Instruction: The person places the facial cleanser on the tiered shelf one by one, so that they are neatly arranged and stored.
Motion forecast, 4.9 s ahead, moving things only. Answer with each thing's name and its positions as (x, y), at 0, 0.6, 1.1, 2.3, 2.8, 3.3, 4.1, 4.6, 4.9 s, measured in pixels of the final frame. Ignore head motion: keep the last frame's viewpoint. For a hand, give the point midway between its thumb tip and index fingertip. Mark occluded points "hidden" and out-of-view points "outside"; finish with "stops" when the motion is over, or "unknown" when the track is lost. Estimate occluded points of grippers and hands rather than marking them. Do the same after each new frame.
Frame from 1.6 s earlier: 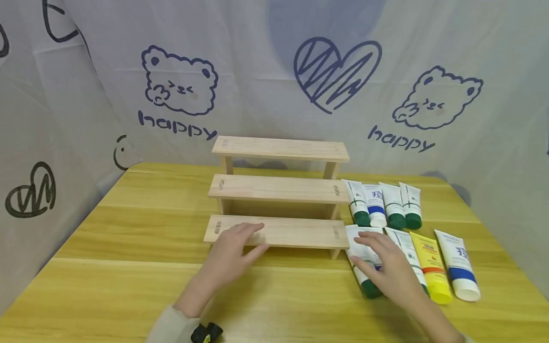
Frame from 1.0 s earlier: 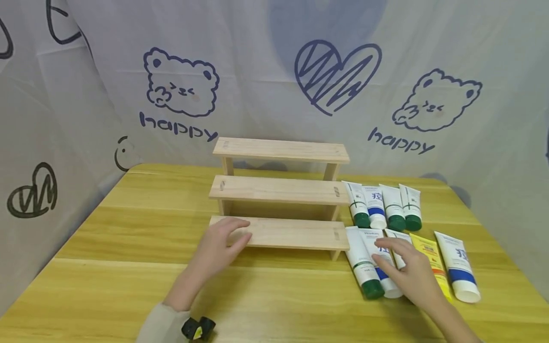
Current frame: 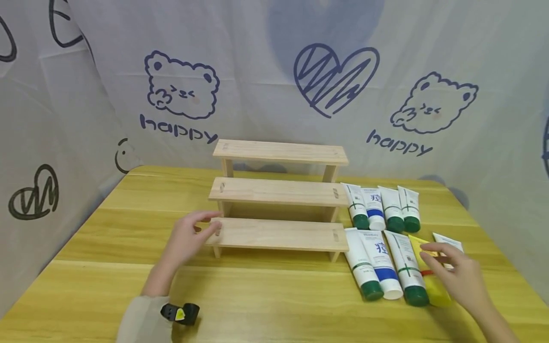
white and blue cleanser tube: (449, 244) (449, 244) (449, 244) (451, 266) (453, 268) (443, 248) (429, 216) (403, 193) (382, 180)
right hand: (412, 248) (436, 246) (450, 249) (441, 256) (447, 255) unknown

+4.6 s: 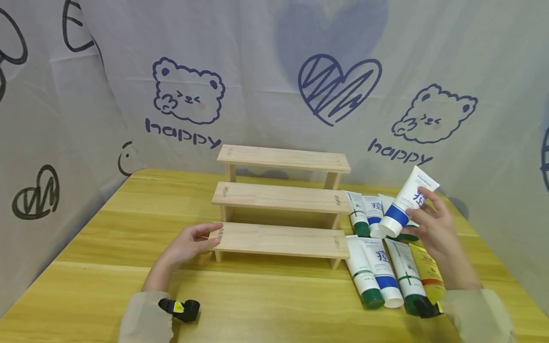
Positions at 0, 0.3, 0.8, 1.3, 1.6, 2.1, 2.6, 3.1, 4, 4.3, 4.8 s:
white and blue cleanser tube: (408, 202) (388, 189) (355, 168) (331, 143) (320, 131) (304, 126) (293, 125) (276, 122) (247, 121) stops
right hand: (402, 196) (382, 185) (351, 168) (324, 148) (313, 138) (297, 136) (294, 136) (276, 142) (255, 144) (260, 147) (278, 153)

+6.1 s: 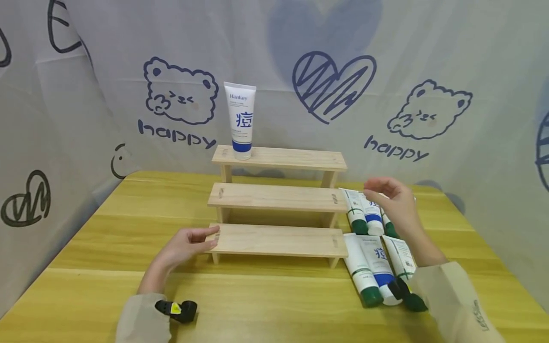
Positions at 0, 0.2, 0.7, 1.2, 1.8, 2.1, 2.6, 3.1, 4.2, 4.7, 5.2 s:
yellow cleanser tube: (425, 272) (425, 272) (425, 272) (425, 272) (425, 272) (425, 272) (428, 274) hidden (425, 234) (414, 212) (391, 195)
right hand: (361, 187) (373, 193) (397, 212) (412, 227) (420, 252) (417, 259) (415, 261) unknown

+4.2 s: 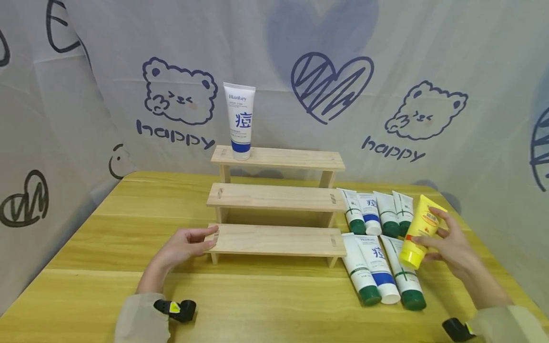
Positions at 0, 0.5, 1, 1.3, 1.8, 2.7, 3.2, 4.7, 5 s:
yellow cleanser tube: (422, 232) (411, 211) (388, 194) (377, 183) (354, 167) (330, 130) (303, 126) (273, 125) (272, 125)
right hand: (409, 217) (404, 202) (385, 186) (374, 178) (353, 164) (324, 132) (302, 131) (276, 142) (279, 144)

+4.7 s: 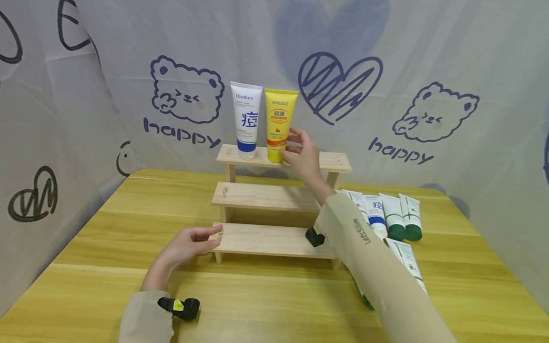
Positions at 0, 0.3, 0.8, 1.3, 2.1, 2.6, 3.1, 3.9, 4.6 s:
right hand: (282, 142) (285, 145) (301, 150) (317, 158) (350, 180) (365, 195) (382, 209) (400, 240) (401, 257)

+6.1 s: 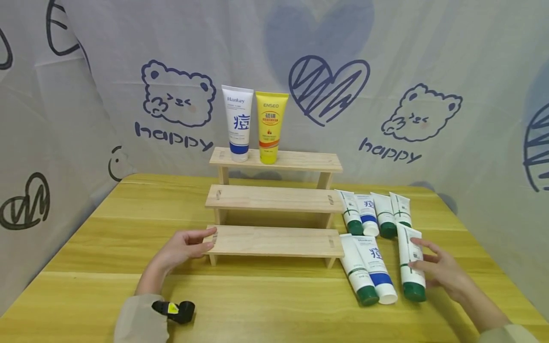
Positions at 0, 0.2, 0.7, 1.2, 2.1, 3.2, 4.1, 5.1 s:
white tube with green cap: (411, 262) (411, 256) (406, 239) (396, 219) (371, 179) (348, 137) (328, 125) (311, 124)
right hand: (399, 248) (398, 240) (393, 222) (386, 206) (369, 171) (346, 138) (324, 127) (316, 132)

